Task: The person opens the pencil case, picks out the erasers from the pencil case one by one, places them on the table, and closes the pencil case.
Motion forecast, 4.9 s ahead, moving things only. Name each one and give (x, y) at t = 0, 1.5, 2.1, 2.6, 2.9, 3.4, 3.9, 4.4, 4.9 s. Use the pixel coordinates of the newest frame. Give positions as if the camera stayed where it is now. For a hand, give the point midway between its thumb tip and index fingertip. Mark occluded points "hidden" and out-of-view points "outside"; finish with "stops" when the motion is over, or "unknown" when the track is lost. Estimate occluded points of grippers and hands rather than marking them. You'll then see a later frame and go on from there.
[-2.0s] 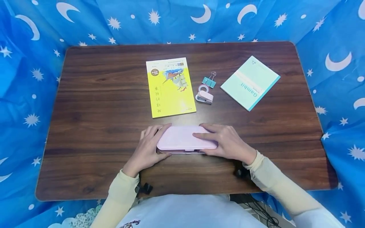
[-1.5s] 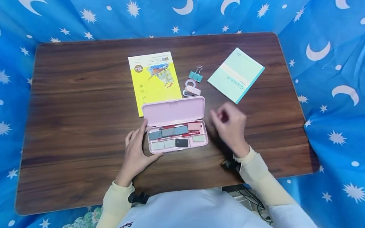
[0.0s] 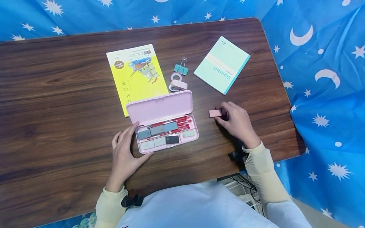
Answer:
blue eraser: (170, 127) (171, 126) (203, 115) stops
gray eraser: (157, 130) (157, 130) (157, 130) (157, 130) (157, 130) (156, 130) (185, 118) (218, 122) (217, 122)
right hand: (219, 113) (174, 126) (205, 115) (201, 114) (175, 126) (160, 131) (188, 120) (221, 122) (220, 122)

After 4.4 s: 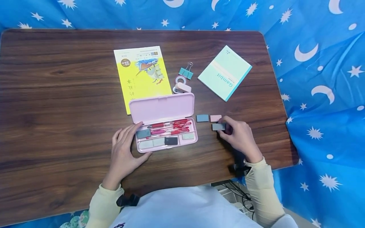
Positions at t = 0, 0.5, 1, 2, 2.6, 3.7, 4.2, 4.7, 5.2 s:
blue-gray eraser: (144, 134) (144, 134) (144, 134) (144, 133) (208, 125) (204, 125) stops
small pale green eraser: (188, 136) (188, 136) (188, 136) (188, 136) (188, 136) (188, 135) (189, 138) (189, 139) (212, 128)
right hand: (222, 127) (221, 126) (181, 132) (147, 132) (208, 124) (195, 135) (193, 137) (193, 138) (214, 130)

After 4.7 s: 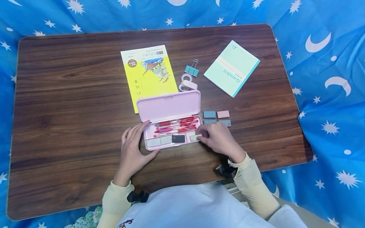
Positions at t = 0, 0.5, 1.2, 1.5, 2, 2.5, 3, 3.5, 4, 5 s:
small pale green eraser: (196, 137) (218, 126) (226, 131) stops
black eraser: (179, 139) (179, 139) (179, 139) (179, 139) (178, 138) (178, 139) (177, 141) (213, 133) stops
right hand: (199, 136) (221, 128) (231, 129) (214, 128) (184, 137) (183, 139) (182, 139) (218, 131) (217, 131) (176, 140)

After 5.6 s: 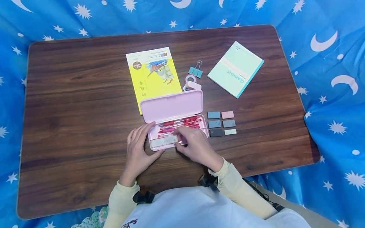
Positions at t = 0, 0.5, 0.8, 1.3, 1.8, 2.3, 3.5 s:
light gray eraser: (171, 139) (233, 141) (232, 139) (232, 139) (232, 139) (232, 139) hidden
right hand: (181, 138) (240, 140) (241, 140) (230, 138) (170, 142) (164, 142) unknown

